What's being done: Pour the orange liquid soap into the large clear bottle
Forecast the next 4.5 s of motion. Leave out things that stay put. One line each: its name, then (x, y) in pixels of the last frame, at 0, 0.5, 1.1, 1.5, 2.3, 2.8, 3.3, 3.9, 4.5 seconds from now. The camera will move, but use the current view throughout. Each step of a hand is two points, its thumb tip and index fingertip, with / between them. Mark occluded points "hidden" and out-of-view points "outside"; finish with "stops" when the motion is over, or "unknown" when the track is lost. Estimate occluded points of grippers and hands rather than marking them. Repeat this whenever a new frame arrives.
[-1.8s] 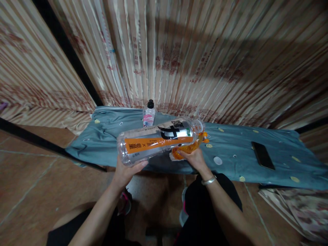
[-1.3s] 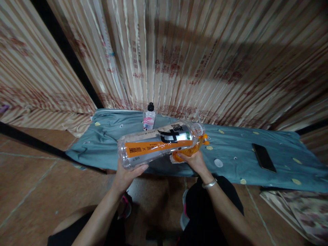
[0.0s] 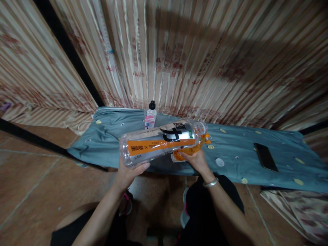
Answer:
left hand: (151, 162)/(144, 149) (151, 161)/(145, 149) (149, 162)/(144, 148) (151, 162)/(145, 149) (150, 162)/(145, 149) (148, 161)/(141, 147) (149, 161)/(141, 146) (148, 160)/(135, 137) (145, 159)/(136, 142)
right hand: (178, 151)/(183, 144) (178, 151)/(184, 144) (178, 151)/(183, 144) (178, 151)/(183, 145) (178, 151)/(184, 144) (177, 153)/(185, 141) (181, 150)/(198, 131) (183, 145)/(193, 131) (180, 143)/(192, 130)

